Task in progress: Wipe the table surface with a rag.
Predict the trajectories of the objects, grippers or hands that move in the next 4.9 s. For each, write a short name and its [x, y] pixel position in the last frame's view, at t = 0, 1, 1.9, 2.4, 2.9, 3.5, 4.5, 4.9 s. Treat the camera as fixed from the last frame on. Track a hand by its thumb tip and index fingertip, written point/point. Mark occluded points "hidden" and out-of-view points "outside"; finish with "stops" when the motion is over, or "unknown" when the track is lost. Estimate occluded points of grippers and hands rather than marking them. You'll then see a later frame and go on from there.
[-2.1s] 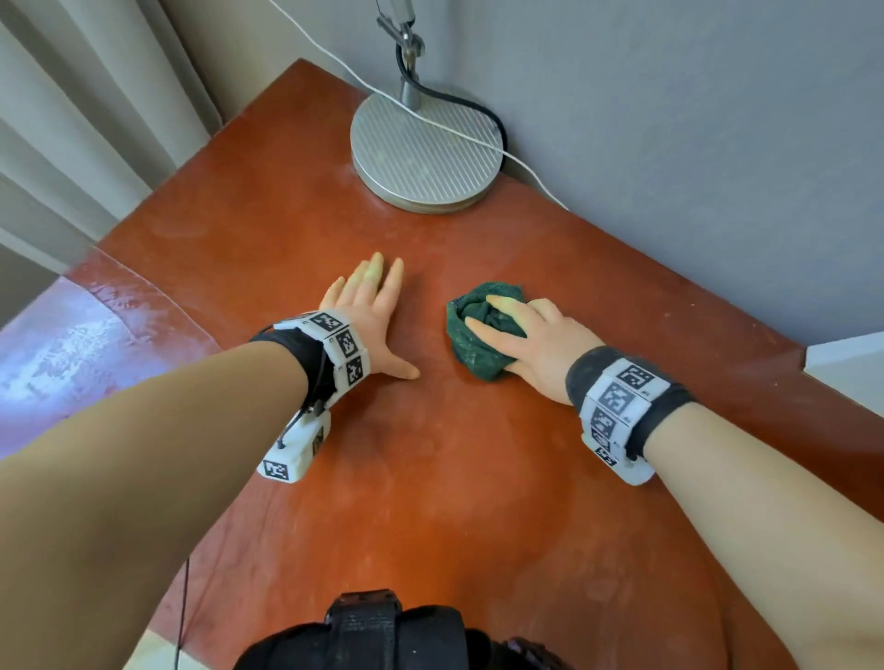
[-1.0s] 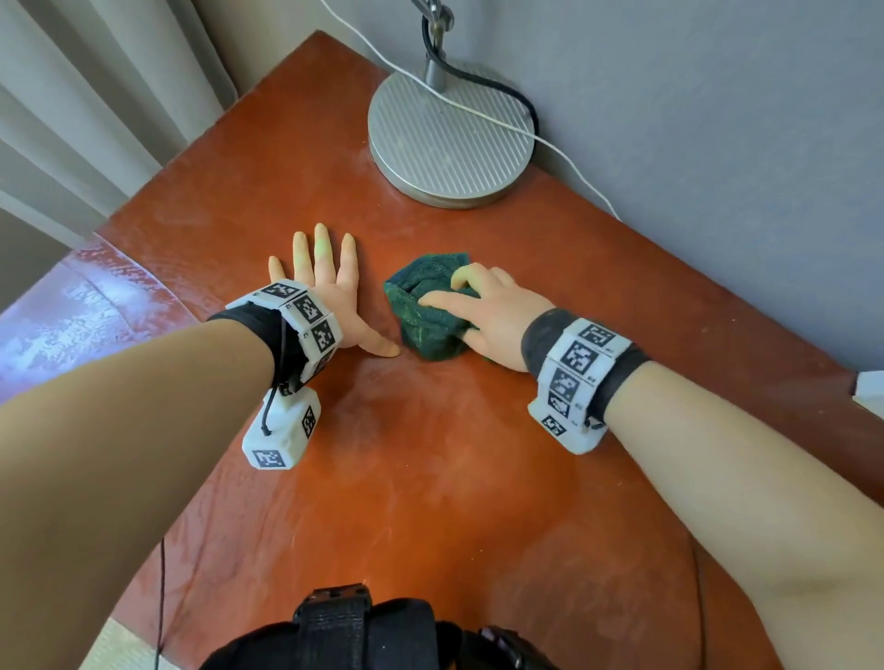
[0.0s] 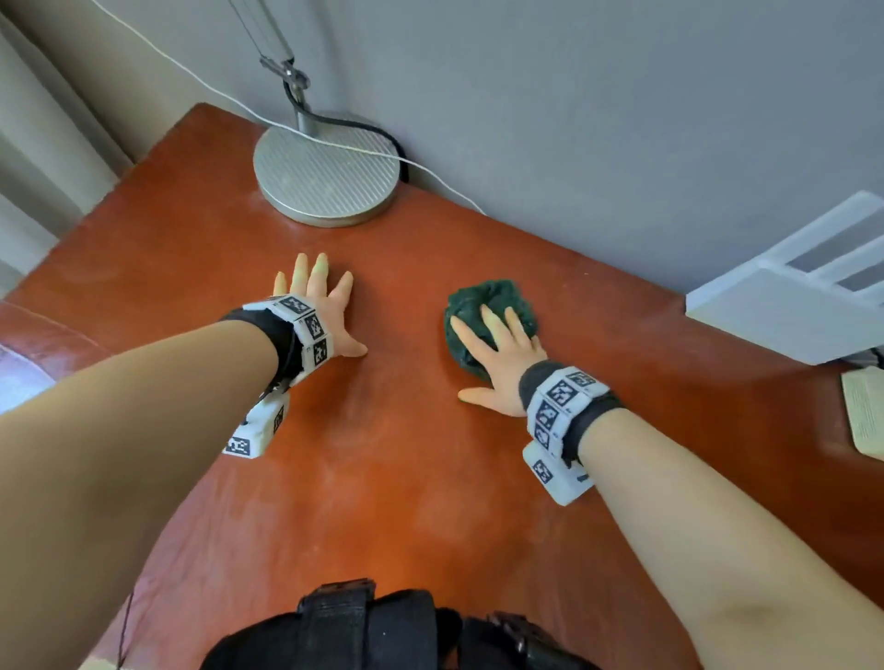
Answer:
dark green rag: [486, 321] [613, 274] [539, 236] [561, 297] [496, 455] [582, 263] [469, 300] [588, 357]
left hand: [365, 351]/[344, 269] [490, 363]/[460, 279] [492, 365]/[462, 279] [493, 365]/[464, 279] [442, 345]/[417, 279] [437, 382]/[411, 285] stops
right hand: [460, 386]/[452, 319] [600, 291]/[616, 252] [535, 240]/[543, 215] [561, 307]/[582, 263] [510, 460]/[471, 430] [581, 257]/[594, 238] [488, 312]/[466, 290] [592, 350]/[589, 325]

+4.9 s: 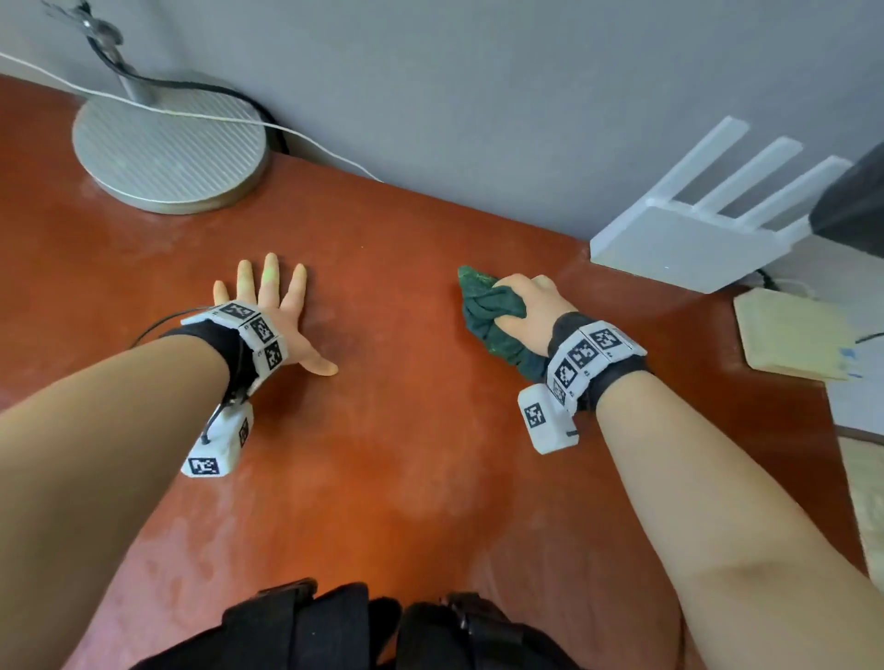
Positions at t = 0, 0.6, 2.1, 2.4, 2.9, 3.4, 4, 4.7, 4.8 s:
dark green rag: [495, 318] [672, 384] [670, 327] [590, 335] [557, 304] [534, 271] [494, 309] [448, 275] [483, 222]
left hand: [339, 372]/[298, 264] [558, 403]/[544, 324] [572, 400]/[549, 318] [561, 400]/[552, 318] [494, 356]/[466, 279] [493, 355]/[464, 279] [494, 355]/[464, 279] [376, 350]/[308, 258] [376, 345]/[307, 260]
right hand: [497, 311]/[493, 285] [686, 383]/[707, 362] [692, 334]/[706, 299] [618, 327]/[606, 293] [566, 309]/[581, 269] [550, 271]/[579, 237] [511, 292]/[502, 257] [490, 295]/[466, 243] [502, 255]/[505, 208]

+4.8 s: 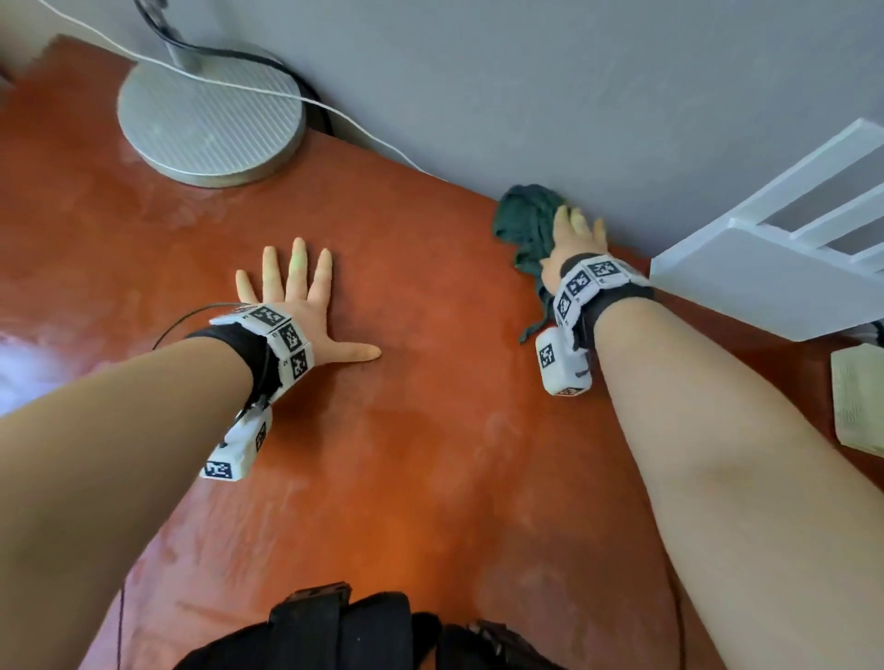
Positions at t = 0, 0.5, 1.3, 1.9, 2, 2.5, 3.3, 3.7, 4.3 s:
dark green rag: [529, 228] [398, 231] [314, 442] outside outside [58, 465] outside outside outside
left hand: [383, 352]/[327, 250] [317, 365]/[263, 254] [231, 418]/[227, 331] outside outside outside outside outside outside
right hand: [544, 267]/[557, 214] [420, 266]/[399, 221] [357, 464]/[324, 414] outside outside [76, 507]/[86, 423] outside outside outside

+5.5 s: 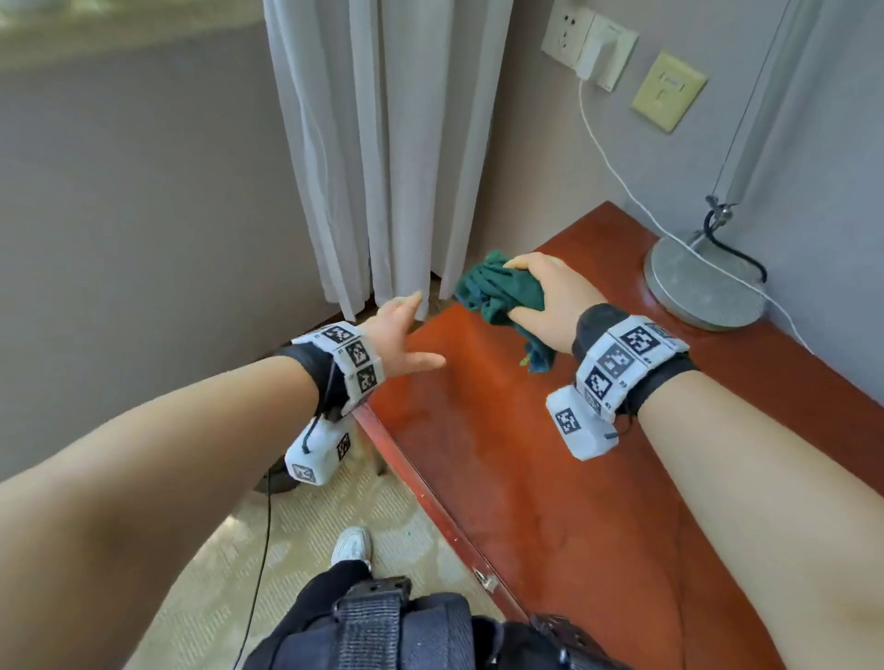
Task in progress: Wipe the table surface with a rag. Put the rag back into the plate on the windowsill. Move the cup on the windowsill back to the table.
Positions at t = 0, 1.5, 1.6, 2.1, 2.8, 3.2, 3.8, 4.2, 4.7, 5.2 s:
dark green rag: [503, 297] outside outside hidden outside outside hidden hidden hidden hidden
left hand: [445, 362]/[422, 291] outside outside unknown
right hand: [510, 308]/[502, 264] outside outside unknown

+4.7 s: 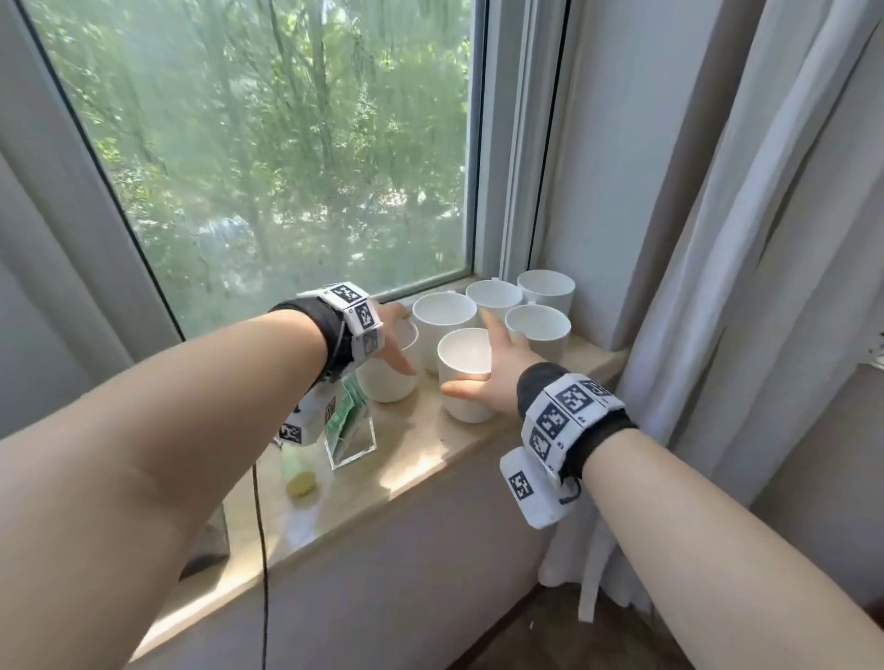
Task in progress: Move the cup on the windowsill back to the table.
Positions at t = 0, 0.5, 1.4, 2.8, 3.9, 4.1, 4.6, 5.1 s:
white cup: [389, 363] [366, 339] outside outside outside stops
white cup: [467, 373] [475, 371] outside outside outside stops
left hand: [412, 371]/[402, 313] [392, 353]/[383, 290] outside outside outside/[861, 504] [689, 506]/[648, 412] [472, 340]/[432, 275] [474, 341]/[437, 288]
right hand: [441, 386]/[482, 307] [454, 387]/[487, 298] outside outside outside [776, 562]/[799, 470] [523, 352]/[546, 284] [521, 355]/[535, 279]

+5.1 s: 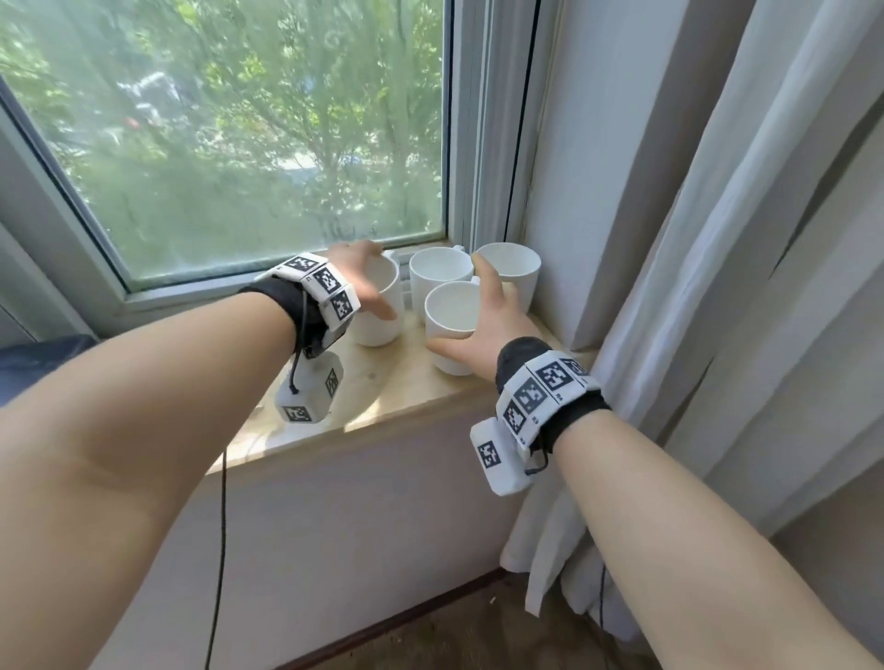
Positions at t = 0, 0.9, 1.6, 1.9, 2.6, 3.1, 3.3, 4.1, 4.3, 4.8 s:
white cup: [376, 301] outside outside outside outside outside hidden hidden hidden hidden
white cup: [452, 326] outside hidden hidden hidden hidden hidden hidden hidden hidden
left hand: [395, 313]/[375, 248] outside/[748, 545] outside outside outside outside outside outside outside/[407, 523] [404, 432]/[386, 331]
right hand: [430, 338]/[473, 252] outside unknown

